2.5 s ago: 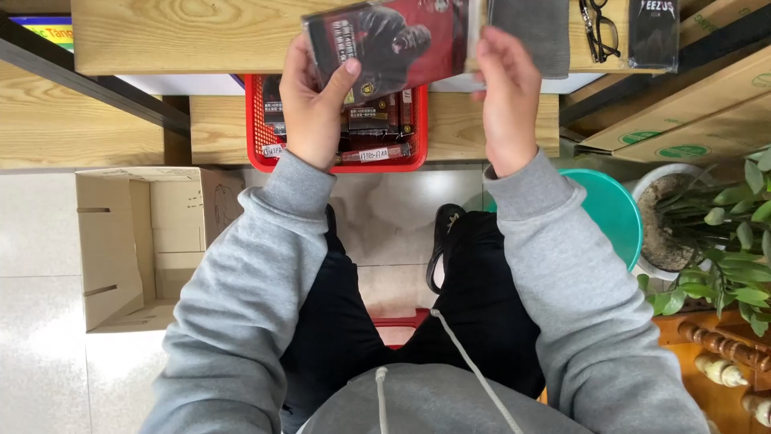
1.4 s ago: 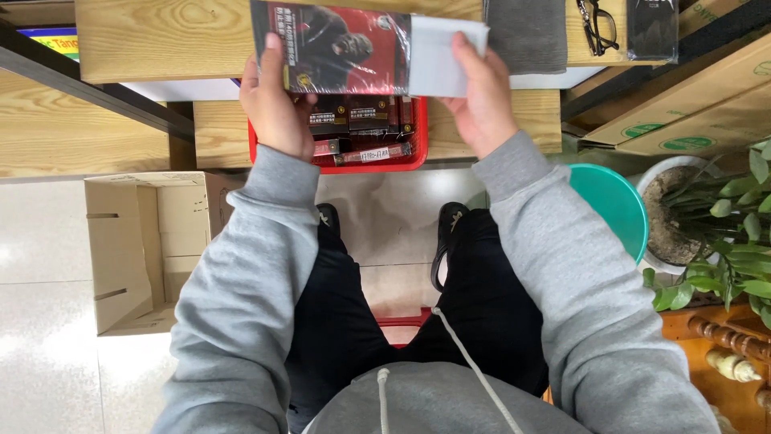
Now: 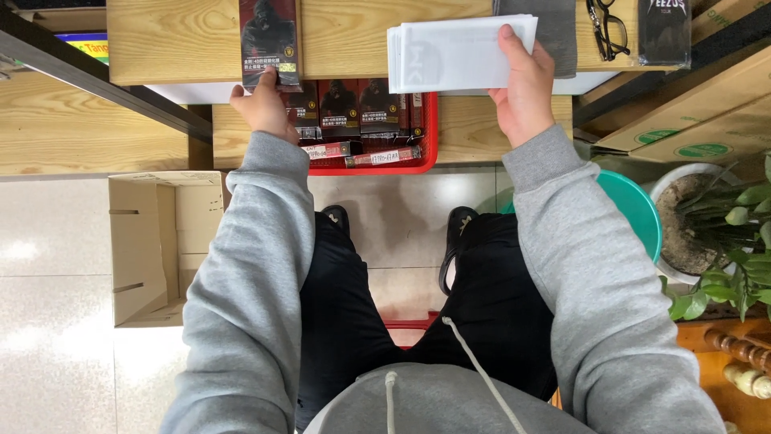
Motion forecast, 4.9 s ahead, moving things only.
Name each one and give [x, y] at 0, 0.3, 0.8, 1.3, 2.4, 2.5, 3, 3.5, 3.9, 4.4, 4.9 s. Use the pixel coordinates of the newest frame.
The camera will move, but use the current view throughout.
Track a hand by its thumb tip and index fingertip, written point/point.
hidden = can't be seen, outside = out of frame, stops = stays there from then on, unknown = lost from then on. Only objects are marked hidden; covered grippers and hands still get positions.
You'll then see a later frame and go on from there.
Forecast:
stack of white sleeves: [461, 54] [451, 64] [428, 18] [395, 7] [397, 10] [397, 13] [392, 44] [395, 32] [399, 29] [386, 26] [399, 28]
white paper sleeve: hidden hidden hidden hidden hidden hidden hidden hidden hidden [429, 32] [377, 96]
left hand: [271, 71]/[239, 86] [290, 56]/[252, 33] [426, 56]/outside [418, 40]/outside [378, 27]/[380, 16] [379, 29]/[380, 21] [379, 47]/[382, 55] [388, 57]/[369, 35] [403, 65]/[381, 40] [406, 79]/[377, 37] [325, 54]/[418, 56]
right hand: [503, 29]/[502, 32] [483, 36]/[488, 40] [423, 23]/[443, 18] [410, 19]/outside [416, 37]/[415, 3] [418, 38]/[415, 5] [419, 48]/[415, 45] [410, 50]/[419, 37] [403, 63]/[422, 60] [435, 58]/[443, 70] [404, 150]/[398, 156]

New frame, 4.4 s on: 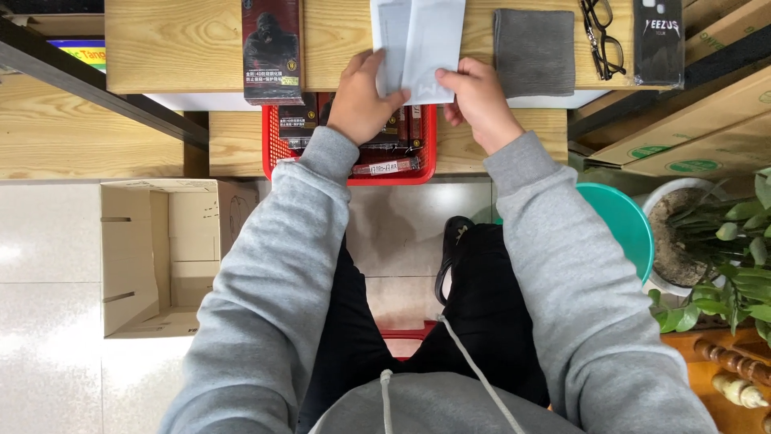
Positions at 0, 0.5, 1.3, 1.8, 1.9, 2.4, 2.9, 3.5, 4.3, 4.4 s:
stack of white sleeves: [389, 40] [407, 49] stops
white paper sleeve: [432, 47] [383, 112] [409, 156] [400, 172] [420, 194] [446, 234] [447, 236] [448, 238] [459, 255] [462, 254]
black glass screen protector: hidden hidden [410, 77] [401, 82] [432, 109] [480, 148] [473, 149] [475, 150] [531, 136] [548, 124]
left hand: [407, 92]/[379, 49] [334, 72]/[425, 74] [376, 124]/[457, 138] [369, 136]/[441, 139] [399, 156]/[466, 167] [425, 196]/[494, 208] [428, 194]/[494, 208] [431, 194]/[498, 210] [460, 227]/[506, 234] [461, 225]/[508, 233]
right hand: [438, 73]/[446, 84] [408, 165]/[401, 170] [397, 208]/[406, 202] [477, 127]/[457, 146] [498, 137]/[449, 104] [526, 171]/[459, 121] [523, 168]/[456, 139] [525, 158]/[463, 143] [628, 56]/[559, 58] [642, 51]/[582, 50]

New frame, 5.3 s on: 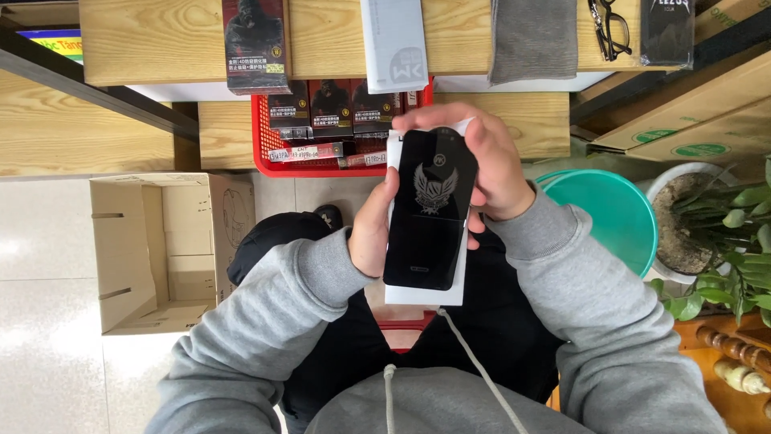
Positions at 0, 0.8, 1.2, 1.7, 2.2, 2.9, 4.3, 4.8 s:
white paper sleeve: [426, 217] [399, 191] [375, 176] [352, 165] [380, 181] [393, 186] [398, 189] [365, 171]
black glass screen protector: [430, 209] [405, 190] [380, 175] [362, 161] [384, 176] [398, 183] [402, 186] [371, 160]
left hand: [392, 163]/[469, 175] [362, 158]/[430, 150] [333, 143]/[395, 118] [304, 130]/[396, 130] [335, 145]/[404, 129] [355, 153]/[423, 155] [363, 152]/[425, 144] [315, 130]/[409, 134]
right hand: [494, 121]/[444, 91] [446, 196]/[412, 117] [408, 247]/[366, 177] [389, 310]/[339, 258] [411, 252]/[361, 199] [431, 212]/[412, 127] [439, 203]/[417, 119] [381, 297]/[333, 248]

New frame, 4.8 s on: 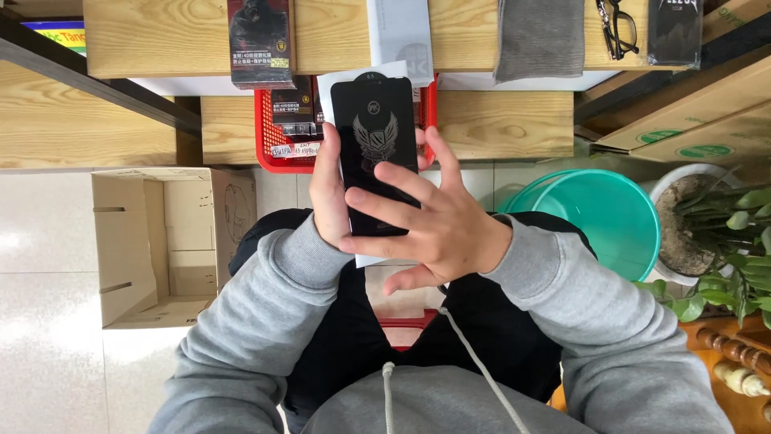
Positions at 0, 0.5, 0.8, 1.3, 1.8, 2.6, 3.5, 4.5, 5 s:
white paper sleeve: [371, 168] [397, 183] [410, 195] [412, 195] [393, 177] [363, 150] [325, 135] [342, 145] [335, 146]
black glass screen protector: [377, 157] [403, 179] [416, 194] [418, 195] [400, 175] [365, 149] [324, 130] [342, 140] [334, 142]
left hand: [322, 126]/[416, 131] [355, 139]/[414, 114] [386, 154]/[425, 135] [391, 169]/[436, 142] [358, 156]/[430, 142] [310, 120]/[383, 93] [261, 107]/[340, 79] [286, 117]/[361, 96] [266, 113]/[359, 97]
right hand: [386, 294]/[337, 245] [408, 246]/[362, 188] [430, 219]/[391, 144] [450, 191]/[429, 106] [455, 174]/[440, 87] [436, 206]/[403, 127] [428, 261]/[395, 193] [411, 284]/[365, 230] [428, 270]/[382, 213]

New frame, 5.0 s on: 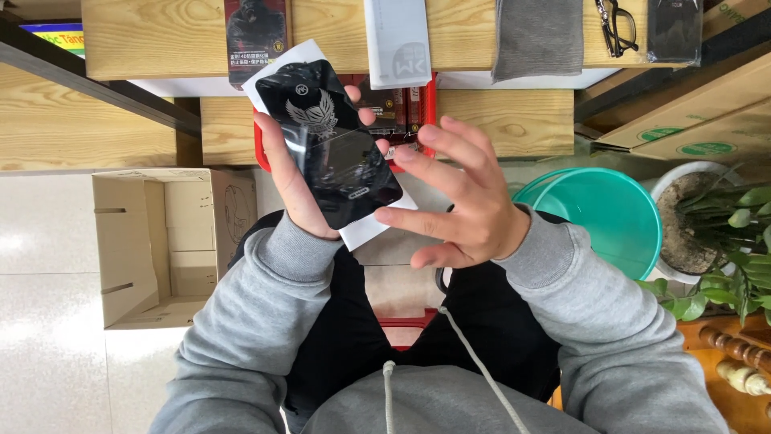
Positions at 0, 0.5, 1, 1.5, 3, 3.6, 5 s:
white paper sleeve: [330, 147] [327, 150] [331, 148] [341, 140] [391, 164] [396, 164] [416, 186]
black glass screen protector: [329, 143] [324, 144] [334, 144] [374, 152] [462, 154] [489, 143] [497, 154]
left hand: [260, 115]/[353, 98] [256, 116]/[350, 97] [271, 118]/[356, 101] [366, 146]/[361, 111] [412, 175]/[403, 98] [414, 163]/[413, 97] [414, 163]/[418, 134]
right hand: [422, 271]/[377, 214] [436, 260]/[396, 193] [420, 279]/[377, 217] [413, 265]/[372, 202] [516, 100]/[458, 60] [552, 91]/[474, 61] [552, 98]/[498, 39]

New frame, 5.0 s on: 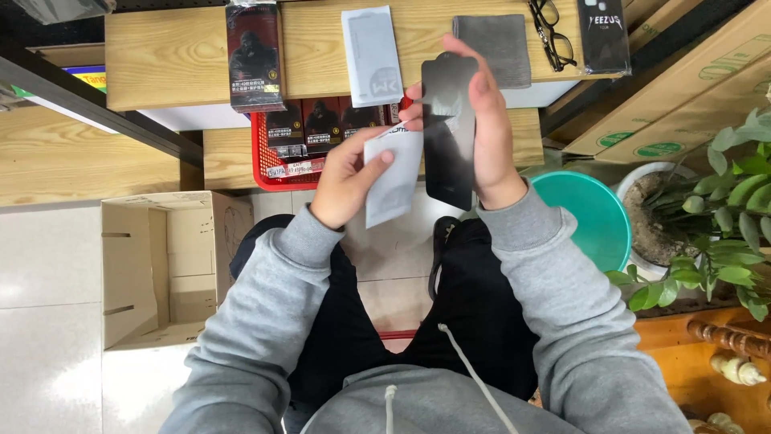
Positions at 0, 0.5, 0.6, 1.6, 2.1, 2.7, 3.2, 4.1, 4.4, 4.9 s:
white paper sleeve: [393, 175] [371, 172] [371, 165] [371, 155] [372, 152] [365, 167] [373, 154] [379, 186] [374, 190] [354, 155]
black glass screen protector: [449, 130] [447, 114] [455, 109] [440, 105] [434, 110] [421, 125] [387, 112] hidden hidden hidden
left hand: [389, 154]/[392, 131] [370, 133]/[372, 137] [372, 132]/[373, 134] [383, 148]/[383, 144] [377, 150]/[379, 141] [382, 158]/[383, 151] [375, 140]/[370, 161] [380, 164]/[376, 147] [383, 166]/[379, 158] [332, 101]/[337, 123]
right hand: [478, 75]/[442, 44] [503, 60]/[458, 26] [518, 58]/[471, 22] [507, 66]/[490, 53] [499, 73]/[481, 69] [470, 79]/[475, 75] [398, 108]/[399, 82] [390, 153]/[390, 130] [390, 153]/[392, 148] [362, 209]/[370, 223]

